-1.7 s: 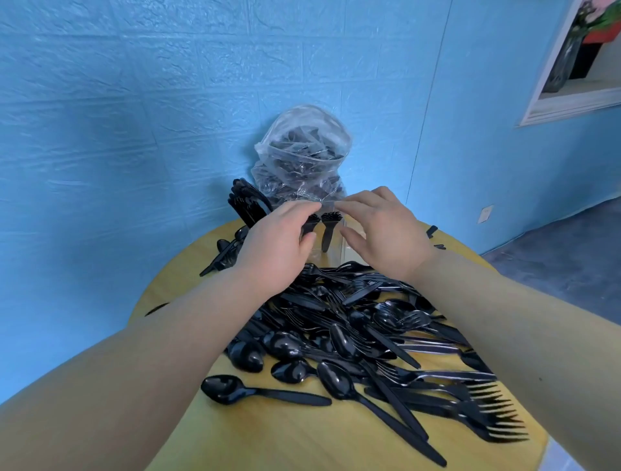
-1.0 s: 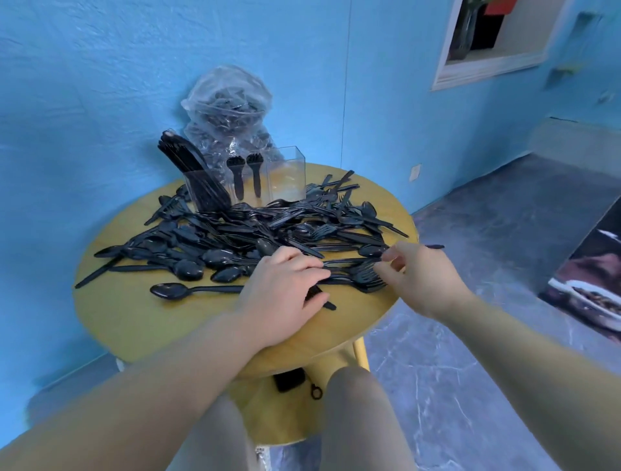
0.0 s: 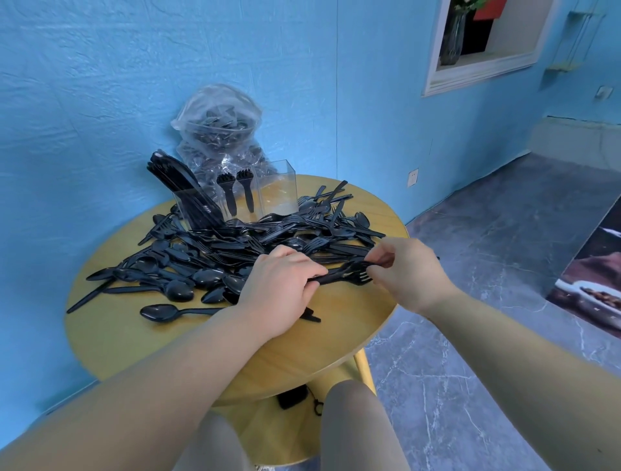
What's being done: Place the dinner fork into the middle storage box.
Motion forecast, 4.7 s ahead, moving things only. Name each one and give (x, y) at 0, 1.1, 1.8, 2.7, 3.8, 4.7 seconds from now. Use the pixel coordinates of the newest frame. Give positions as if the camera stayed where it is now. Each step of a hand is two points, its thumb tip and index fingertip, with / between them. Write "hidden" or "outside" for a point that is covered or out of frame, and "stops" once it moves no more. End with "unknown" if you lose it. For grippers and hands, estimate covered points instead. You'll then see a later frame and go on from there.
bunch of black plastic forks: (338, 275) (235, 218) (236, 130) (236, 189) hidden hidden
left hand: (319, 276)/(329, 264) (215, 222)/(226, 218) (216, 175)/(214, 146) (216, 185)/(226, 159) (274, 283)/(270, 268) (275, 288)/(270, 265)
right hand: (371, 265)/(365, 264) (258, 200)/(258, 185) (253, 109)/(245, 107) (245, 180)/(235, 162) (327, 284)/(319, 272) (312, 285)/(307, 280)

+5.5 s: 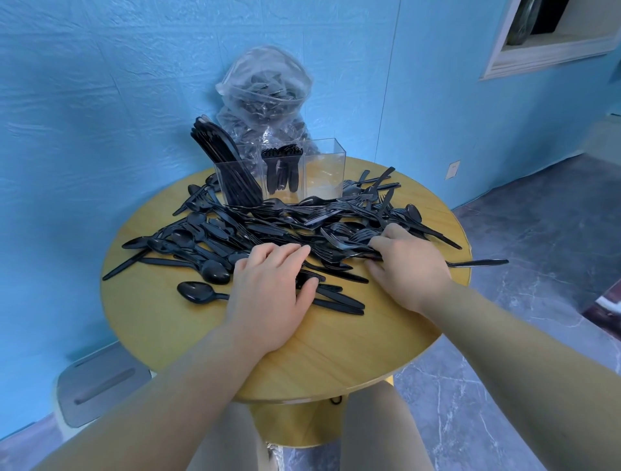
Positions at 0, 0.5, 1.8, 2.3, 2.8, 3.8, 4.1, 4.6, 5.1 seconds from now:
bunch of black plastic forks: (363, 253) (352, 253) (275, 203) (249, 166) (263, 175) (265, 170) (267, 164) stops
left hand: (314, 274)/(305, 247) (316, 263)/(301, 235) (263, 178)/(268, 181) (269, 169)/(264, 178) (266, 183)/(255, 195) (247, 182)/(256, 185) (240, 171)/(254, 150) (240, 167)/(244, 147) (240, 174)/(247, 150)
right hand: (365, 254)/(370, 249) (364, 248)/(360, 244) (277, 232)/(284, 182) (261, 156)/(258, 155) (293, 154)/(285, 148) (309, 151)/(292, 136) (316, 151)/(294, 135) (316, 158)/(299, 144) (319, 153)/(304, 139)

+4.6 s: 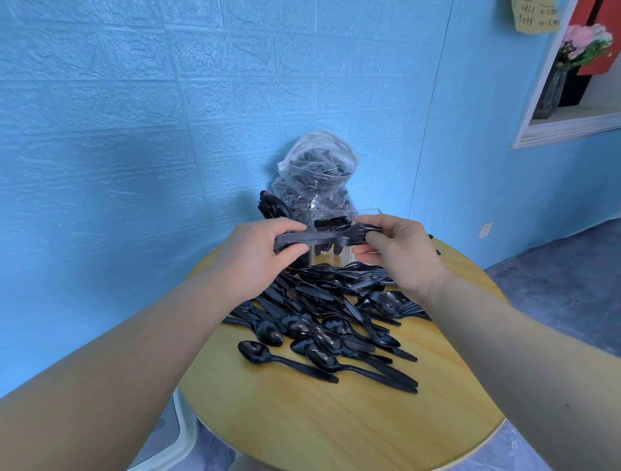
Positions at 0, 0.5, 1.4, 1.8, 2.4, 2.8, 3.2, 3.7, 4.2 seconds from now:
bunch of black plastic forks: (326, 237) (326, 237) (324, 241) (329, 241) (338, 187) (321, 226) (331, 228) (331, 228) hidden
left hand: (306, 244)/(310, 226) (304, 248)/(311, 227) (294, 245)/(310, 238) (307, 244)/(316, 228) (316, 217)/(313, 180) (314, 231)/(314, 198) (322, 227)/(323, 203) (320, 233)/(324, 206) (384, 287)/(388, 260)
right hand: (370, 235)/(355, 222) (373, 231)/(360, 218) (371, 237)/(356, 225) (370, 235)/(358, 224) (361, 168)/(352, 167) (319, 218)/(315, 209) (329, 230)/(337, 194) (340, 224)/(328, 206) (460, 268)/(441, 255)

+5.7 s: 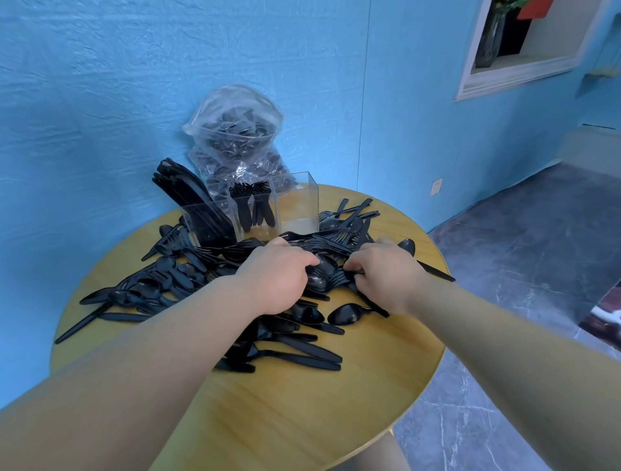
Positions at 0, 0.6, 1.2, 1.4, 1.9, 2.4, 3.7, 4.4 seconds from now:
bunch of black plastic forks: hidden (308, 257) (296, 251) (285, 245) (268, 227) (265, 224) (232, 237) (235, 189)
left hand: (300, 262)/(322, 254) (303, 263)/(309, 258) (284, 248)/(291, 239) (266, 238)/(274, 230) (257, 226)/(267, 223) (252, 229)/(256, 243) (215, 246)/(204, 271) (220, 197)/(229, 192)
right hand: (356, 266)/(340, 261) (335, 274)/(323, 267) (317, 271)/(305, 269) (311, 258)/(297, 256) (279, 220)/(266, 209) (282, 217)/(273, 212) (251, 229)/(260, 231) (255, 170)/(244, 162)

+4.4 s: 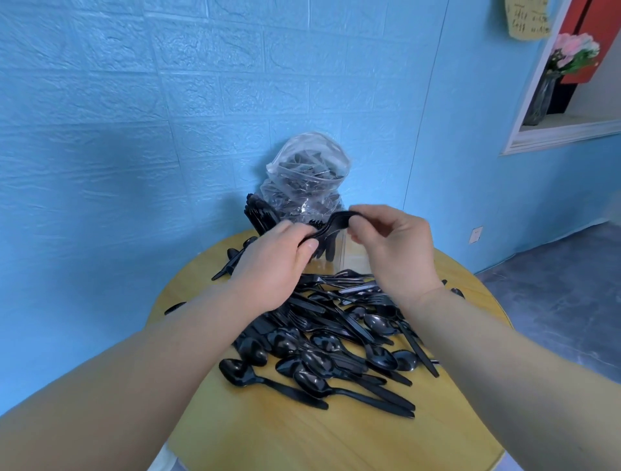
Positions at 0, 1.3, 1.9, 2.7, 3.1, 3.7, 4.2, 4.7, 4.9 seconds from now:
black plastic fork: hidden hidden (386, 271) (370, 274) (380, 258) (340, 263) (331, 241) (338, 250) (320, 259)
black plastic fork: hidden hidden hidden hidden hidden hidden (385, 274) (341, 253) (323, 261)
left hand: (314, 236)/(316, 231) (308, 237)/(316, 204) (371, 264)/(381, 259) (359, 276)/(369, 264) (378, 260)/(380, 252) (328, 266)/(330, 273) (315, 248)/(322, 250) (328, 259)/(324, 270) (311, 266)/(302, 280)
right hand: (351, 217)/(345, 210) (330, 233)/(321, 200) (445, 261)/(427, 263) (397, 255)/(408, 266) (413, 240)/(417, 251) (376, 296)/(371, 294) (381, 249)/(376, 250) (358, 254)/(365, 256) (359, 300)/(353, 282)

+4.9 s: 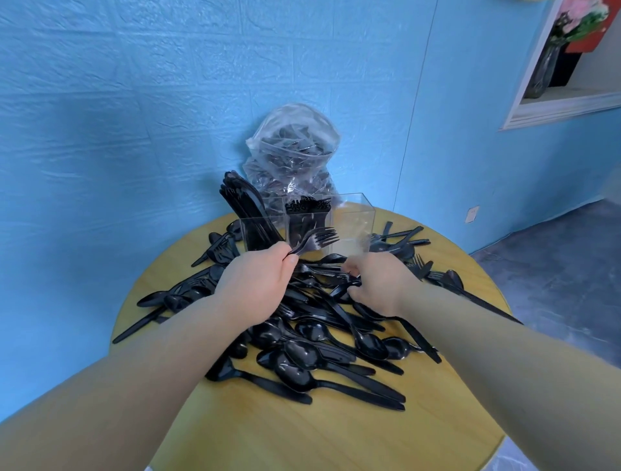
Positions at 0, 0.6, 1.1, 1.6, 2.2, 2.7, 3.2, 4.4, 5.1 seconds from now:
black plastic fork: (305, 242) (292, 214) (317, 220) (339, 195) (318, 203) hidden hidden hidden hidden
black plastic fork: (308, 245) (294, 216) (319, 221) (339, 195) (318, 203) hidden hidden hidden hidden
black plastic fork: (349, 282) (330, 229) (321, 222) (339, 195) (318, 203) hidden hidden hidden hidden
black plastic fork: hidden hidden hidden hidden hidden hidden (477, 299) (442, 261) (433, 265)
left hand: (295, 250)/(285, 265) (278, 219)/(277, 234) (320, 234)/(304, 252) (324, 209)/(323, 201) (311, 216)/(312, 178) (303, 217)/(313, 183) (379, 259)/(393, 247) (403, 279)/(404, 266) (397, 283)/(410, 266)
right hand: (349, 285)/(342, 266) (347, 202)/(344, 210) (338, 213)/(356, 210) (376, 179)/(367, 173) (332, 193)/(318, 189) (333, 210)/(321, 177) (475, 261)/(455, 252) (413, 283)/(437, 282) (420, 285)/(431, 293)

